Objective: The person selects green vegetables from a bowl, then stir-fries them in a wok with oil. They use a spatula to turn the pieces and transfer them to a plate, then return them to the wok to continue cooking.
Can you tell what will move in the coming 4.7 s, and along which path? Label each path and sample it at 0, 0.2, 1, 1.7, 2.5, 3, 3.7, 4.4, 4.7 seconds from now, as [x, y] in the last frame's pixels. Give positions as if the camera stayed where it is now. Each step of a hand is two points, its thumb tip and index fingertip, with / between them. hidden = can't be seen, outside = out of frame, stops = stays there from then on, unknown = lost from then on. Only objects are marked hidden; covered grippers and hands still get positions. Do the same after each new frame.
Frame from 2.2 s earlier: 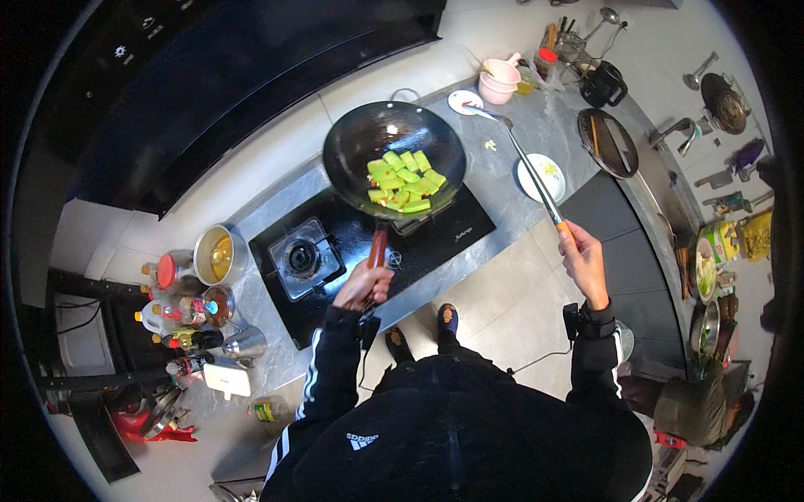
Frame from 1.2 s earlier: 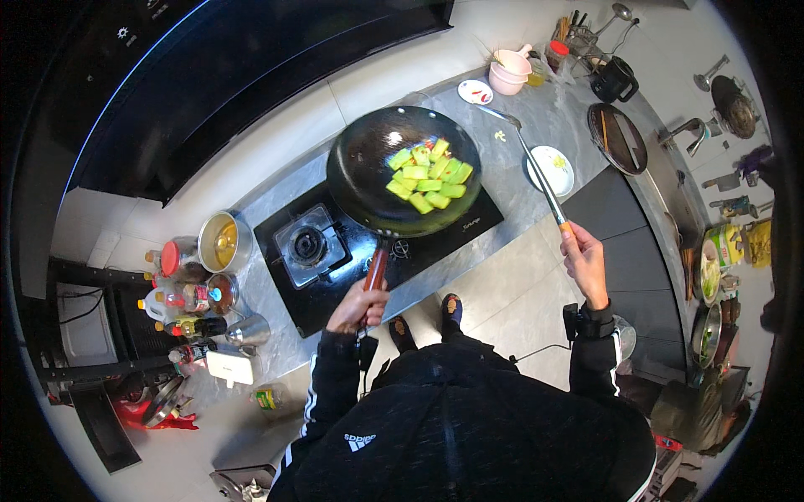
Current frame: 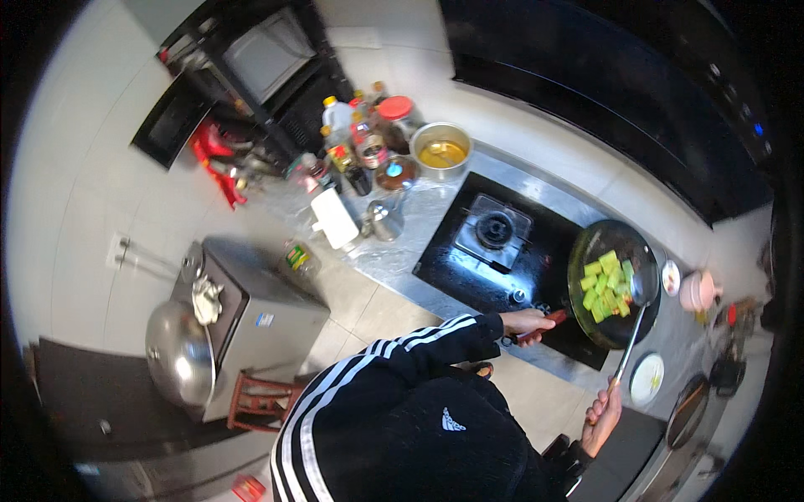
black wok with wooden handle: [613, 284] [613, 285] [613, 286] [613, 286] [613, 286] [614, 279] [632, 276] [645, 295] [642, 294]
metal spatula with orange handle: [631, 343] [630, 330] [630, 339] [637, 343] [633, 377] [660, 380] [663, 381] [667, 394] [680, 422]
green vegetable pieces: [607, 286] [604, 288] [607, 287] [607, 287] [607, 287] [608, 298] [613, 275] [639, 291] [635, 281]
left hand: [555, 325]/[545, 332] [557, 323]/[544, 338] [551, 312]/[544, 331] [533, 314]/[533, 315] [529, 336]/[527, 328] [518, 336]/[516, 325] [547, 326]/[547, 316] [558, 331]/[557, 326] [540, 346]/[540, 335]
right hand: [619, 386]/[611, 379] [625, 382]/[615, 368] [615, 384]/[611, 374] [617, 387]/[612, 379] [589, 423]/[592, 415] [617, 424]/[619, 415] [619, 422]/[621, 413] [622, 433]/[624, 425] [633, 453]/[636, 445]

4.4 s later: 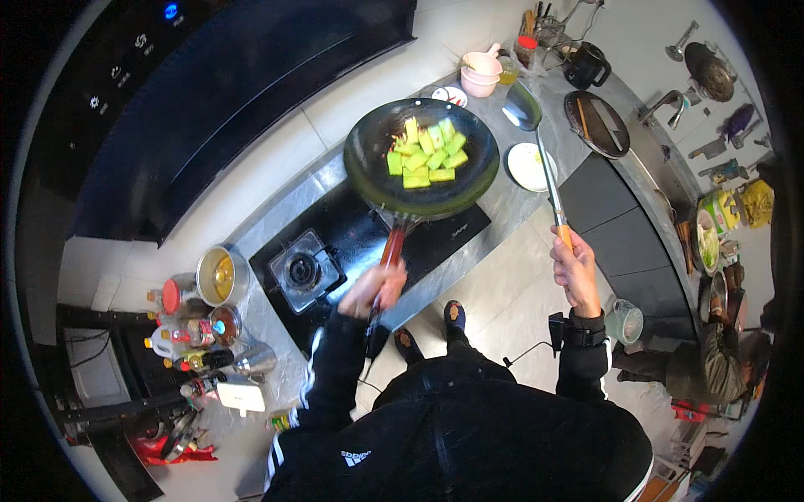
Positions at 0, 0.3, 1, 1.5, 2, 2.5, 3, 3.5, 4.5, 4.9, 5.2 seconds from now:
black wok with wooden handle: [421, 159] [414, 166] [396, 181] [397, 180] [395, 181] [398, 180] [398, 180] [400, 178] [421, 187] [420, 154] [418, 186]
metal spatula with orange handle: [548, 169] [592, 164] [513, 202] [472, 215] [440, 243] [486, 211] [506, 217] [515, 219] [556, 193] [553, 181] [550, 186]
green vegetable pieces: [426, 153] [412, 155] [405, 188] [406, 186] [404, 185] [404, 186] [404, 186] [407, 186] [416, 157] [413, 164] [427, 156]
left hand: [403, 277]/[397, 276] [405, 305]/[396, 298] [402, 294]/[396, 288] [395, 285]/[400, 281] [392, 291]/[406, 291] [376, 282]/[376, 275] [398, 264]/[389, 254] [401, 281]/[392, 291] [399, 313]/[393, 308] [400, 265]/[398, 265] [402, 321]/[398, 314]
right hand: [558, 241]/[553, 232] [590, 237]/[585, 227] [532, 267]/[528, 257] [503, 274]/[502, 263] [501, 287]/[492, 281] [519, 269]/[513, 259] [526, 286]/[522, 273] [532, 289]/[528, 275] [572, 268]/[567, 253] [567, 253]/[558, 241] [578, 272]/[581, 247]

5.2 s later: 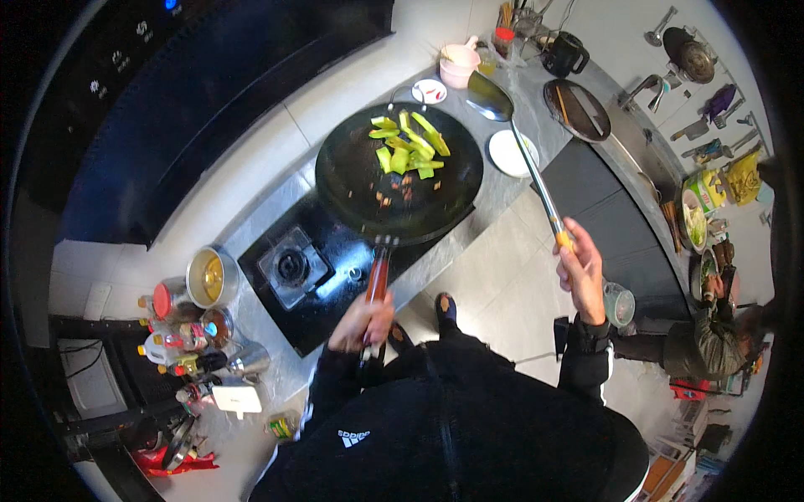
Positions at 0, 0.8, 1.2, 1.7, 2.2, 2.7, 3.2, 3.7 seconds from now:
black wok with wooden handle: [400, 173] [428, 175] [489, 149] [497, 133] [472, 122] [458, 122] [467, 119] [494, 112]
metal spatula with orange handle: [530, 167] [541, 199] [523, 173] [516, 147] [542, 159] [573, 152] [572, 156] [535, 137]
green vegetable pieces: [407, 143] [426, 182] [468, 147] [475, 119] [485, 129] [477, 126] [485, 125] [521, 135]
left hand: [391, 308]/[387, 301] [411, 319]/[402, 308] [481, 293]/[470, 288] [506, 267]/[493, 264] [487, 247]/[475, 241] [474, 237]/[462, 232] [473, 236]/[462, 230] [478, 222]/[470, 217]
right hand: [564, 250]/[565, 225] [610, 168]/[590, 188] [588, 171]/[563, 170] [573, 158]/[554, 153] [602, 169]/[585, 164] [621, 165]/[606, 160] [599, 188]/[593, 177] [567, 184]/[559, 174]

